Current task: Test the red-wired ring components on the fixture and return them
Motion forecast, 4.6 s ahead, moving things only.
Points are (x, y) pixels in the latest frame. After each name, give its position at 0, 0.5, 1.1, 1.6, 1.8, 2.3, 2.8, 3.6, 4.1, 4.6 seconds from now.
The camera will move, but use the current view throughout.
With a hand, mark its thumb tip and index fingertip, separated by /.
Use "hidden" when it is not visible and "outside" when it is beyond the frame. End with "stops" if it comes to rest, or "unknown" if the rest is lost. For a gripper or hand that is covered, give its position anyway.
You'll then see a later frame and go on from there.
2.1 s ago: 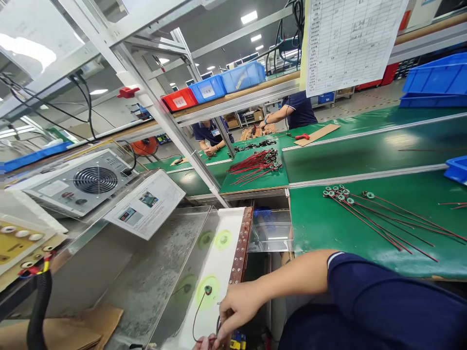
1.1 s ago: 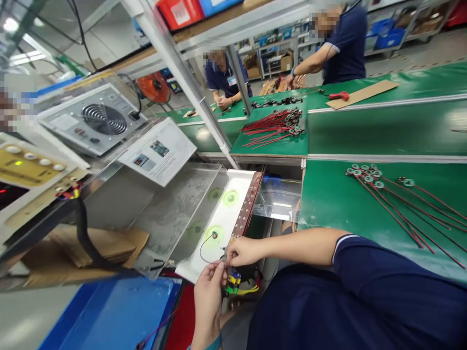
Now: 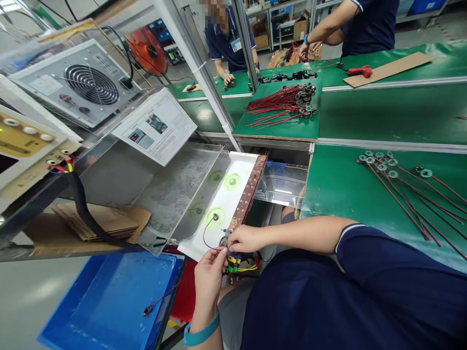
left hand: (227, 248)/(225, 252) (227, 253)/(224, 263) (228, 254)/(224, 265) (227, 255)/(226, 266) (226, 255)/(225, 267) (226, 255)/(225, 266) (227, 255)/(225, 266) (227, 255)/(225, 266) (229, 254)/(226, 266) (200, 234)/(205, 240)
right hand: (231, 250)/(231, 253) (237, 203)/(235, 206) (244, 194)/(242, 197) (244, 195)/(242, 197) (244, 195)/(242, 198) (244, 196)/(242, 198) (244, 196)/(242, 199) (244, 196)/(242, 199) (244, 196)/(242, 198) (238, 199)/(237, 198)

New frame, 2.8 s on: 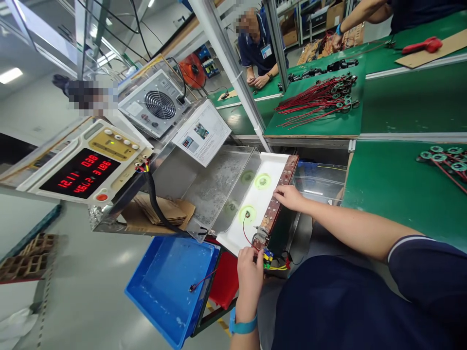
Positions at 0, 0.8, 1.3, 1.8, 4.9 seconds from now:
red-wired ring component: (244, 229) (243, 229) (243, 229) (238, 222) (318, 119)
left hand: (260, 250)/(259, 260) (260, 250)/(259, 260) (262, 249)/(259, 260) (235, 227)/(239, 234) (237, 226)/(239, 232)
right hand: (276, 195)/(273, 198) (275, 195)/(273, 198) (275, 195)/(273, 197) (270, 198)/(268, 196) (421, 78)/(409, 81)

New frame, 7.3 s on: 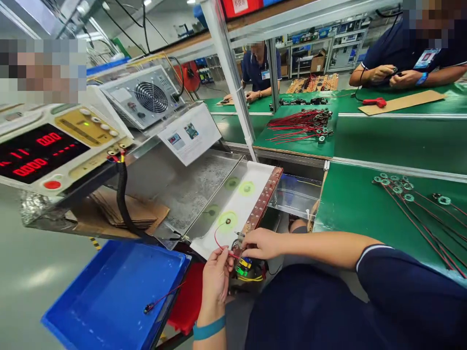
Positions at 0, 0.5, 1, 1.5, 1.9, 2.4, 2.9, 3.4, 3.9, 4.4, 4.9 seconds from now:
red-wired ring component: (216, 238) (222, 231) (221, 232) (224, 232) (225, 232) (228, 234) (228, 233) (229, 234) (232, 235) stops
left hand: (229, 248)/(226, 249) (243, 245)/(238, 249) (243, 244)/(241, 256) (245, 247)/(240, 257) (244, 251)/(240, 257) (240, 257)/(237, 265) stops
right hand: (243, 255)/(242, 250) (242, 253)/(244, 252) (244, 250)/(244, 250) (244, 256)/(245, 256) (246, 253)/(246, 254) (252, 218)/(250, 220) (256, 209)/(254, 211) stops

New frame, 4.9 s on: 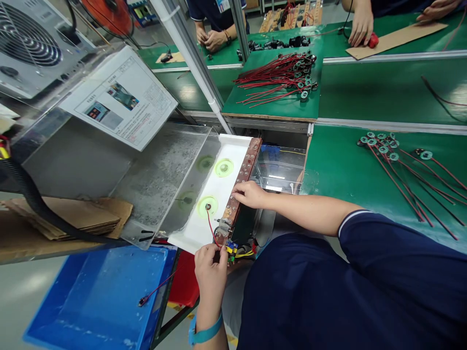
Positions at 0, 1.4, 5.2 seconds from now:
right hand: (234, 195)/(233, 197) (234, 196)/(233, 199) (337, 69)/(322, 67)

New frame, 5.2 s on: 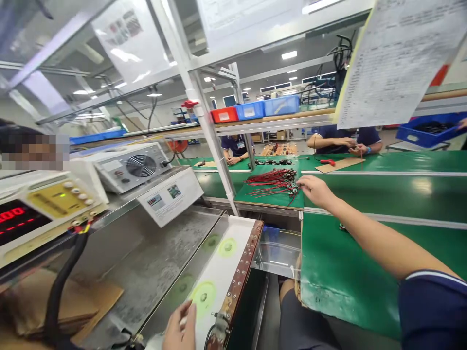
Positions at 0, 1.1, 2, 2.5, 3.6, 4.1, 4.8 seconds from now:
red-wired ring component: hidden (205, 345) (188, 326) (193, 318) (193, 322) (202, 319) (210, 318)
right hand: (303, 187)/(295, 186) (210, 300)/(205, 304) (253, 253)/(249, 254) (252, 254)/(249, 256) stops

